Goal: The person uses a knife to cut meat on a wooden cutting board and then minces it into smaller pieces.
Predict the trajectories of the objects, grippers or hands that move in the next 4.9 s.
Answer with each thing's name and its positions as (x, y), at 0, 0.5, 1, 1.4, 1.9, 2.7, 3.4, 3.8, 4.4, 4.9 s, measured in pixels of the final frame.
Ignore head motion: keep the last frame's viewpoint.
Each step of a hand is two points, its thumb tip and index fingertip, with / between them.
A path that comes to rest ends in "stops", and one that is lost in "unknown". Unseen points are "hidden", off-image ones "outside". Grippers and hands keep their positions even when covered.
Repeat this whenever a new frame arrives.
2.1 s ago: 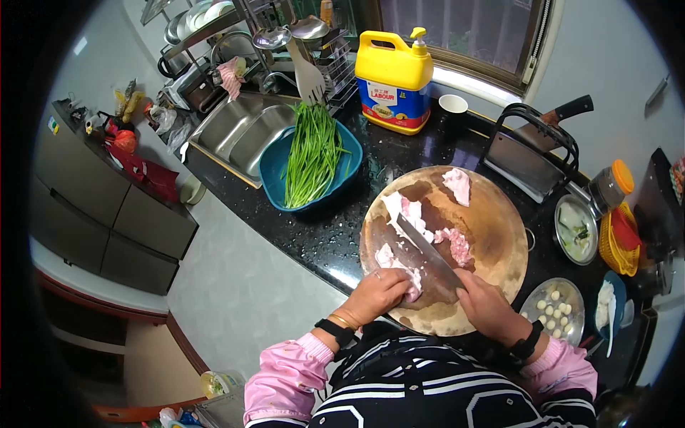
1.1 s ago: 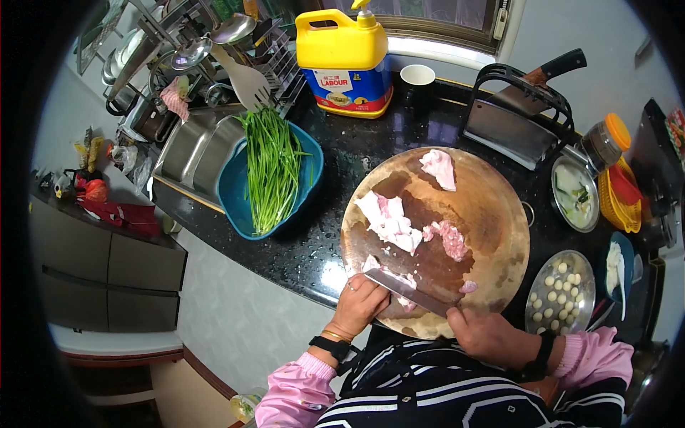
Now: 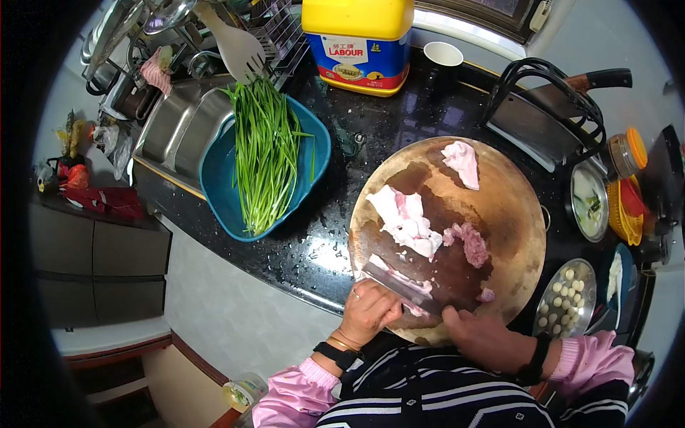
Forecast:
steel cleaver: (400, 289) (385, 243) (410, 268) (430, 239) (378, 269) (425, 312) (385, 287) (421, 303) (358, 257) (403, 269)
strip of raw fatty pork: (398, 288) (395, 290) (400, 295) (400, 290) (395, 290) (399, 292) (394, 289) (402, 295) (384, 286) (390, 286)
left hand: (393, 300)/(397, 293) (397, 302)/(400, 293) (412, 314)/(411, 299) (411, 315)/(418, 304) (409, 316)/(417, 306) (404, 315)/(411, 306) (404, 312)/(406, 306) stops
right hand: (459, 334)/(456, 323) (431, 280)/(434, 267) (467, 294)/(465, 280) (481, 286)/(479, 271) (432, 293)/(430, 280) (482, 342)/(481, 333) (441, 322)/(439, 312) (471, 341)/(466, 329) (408, 292)/(411, 277) (461, 300)/(464, 288)

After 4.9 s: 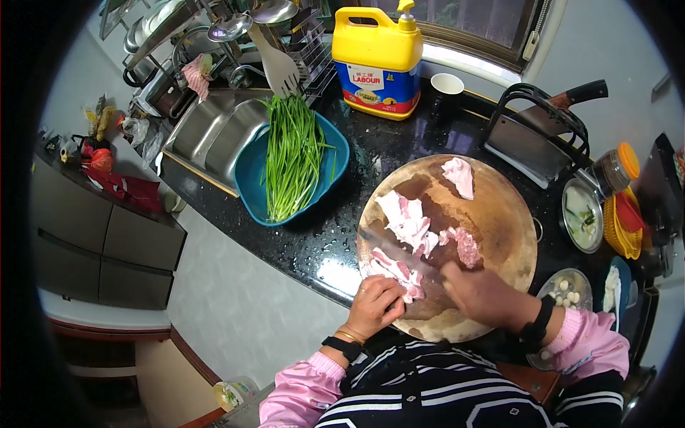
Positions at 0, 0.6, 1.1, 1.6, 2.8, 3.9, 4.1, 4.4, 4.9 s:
steel cleaver: (400, 255) (362, 257) (404, 203) (409, 277) (373, 271) (434, 263) (425, 273) (412, 280) (416, 283)
strip of raw fatty pork: (390, 276) (383, 275) (394, 281) (395, 284) (390, 283) (403, 274) stops
left hand: (399, 299)/(403, 290) (398, 299)/(403, 291) (398, 301)/(404, 289) (397, 303)/(403, 291) (396, 301)/(398, 293) (379, 264)/(381, 249) (393, 294)/(403, 282) stops
right hand: (450, 286)/(453, 275) (412, 292)/(408, 278) (439, 236)/(443, 223) (461, 315)/(459, 307) (425, 305)/(421, 294) (473, 301)/(477, 293) (465, 309)/(462, 297) (463, 322)/(458, 305) (463, 326)/(459, 311)

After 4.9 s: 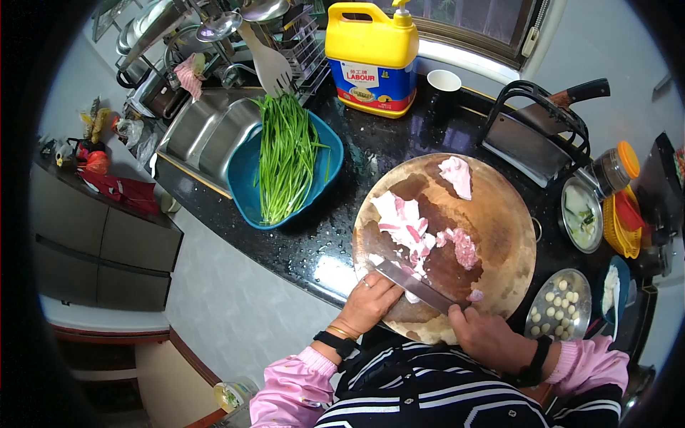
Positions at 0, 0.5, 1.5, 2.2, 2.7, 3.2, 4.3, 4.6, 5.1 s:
steel cleaver: (413, 287) (352, 247) (411, 288) (355, 233) (391, 268) (381, 253) (414, 306) (397, 296) (364, 246)
strip of raw fatty pork: (398, 279) (397, 279) (394, 277) (388, 277) (389, 282) (402, 299) (397, 287) (396, 282) (401, 295)
left hand: (394, 296)/(403, 285) (397, 299)/(403, 288) (393, 297)/(398, 285) (393, 302)/(397, 290) (392, 304)/(397, 295) (405, 322)/(413, 311) (403, 315)/(404, 307) (405, 314)/(405, 306) (406, 315)/(411, 303)
right hand: (461, 329)/(457, 314) (403, 286)/(398, 272) (461, 323)/(455, 308) (403, 265)/(401, 253) (440, 297)/(436, 285) (436, 286)/(432, 271) (459, 344)/(459, 326) (446, 333)/(443, 317) (414, 275)/(414, 262)

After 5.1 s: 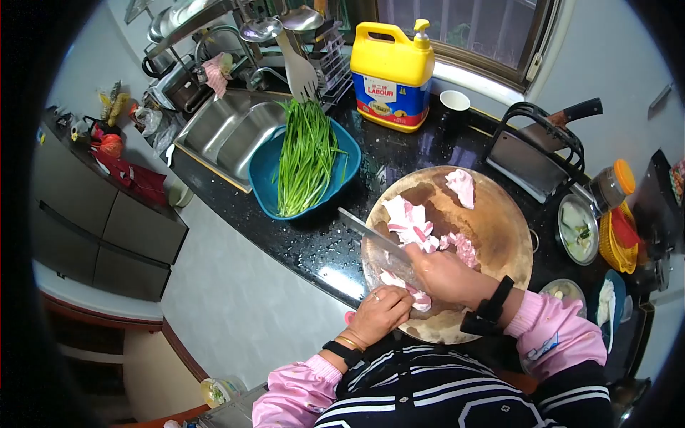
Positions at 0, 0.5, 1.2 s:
steel cleaver: (375, 241) (417, 302) (364, 264)
strip of raw fatty pork: (405, 290) (410, 291) (394, 278)
left hand: (408, 311)/(413, 298) (403, 313)/(409, 302) (396, 307)/(398, 296)
right hand: (418, 271)/(418, 258) (465, 335)/(463, 324) (406, 297)/(401, 284)

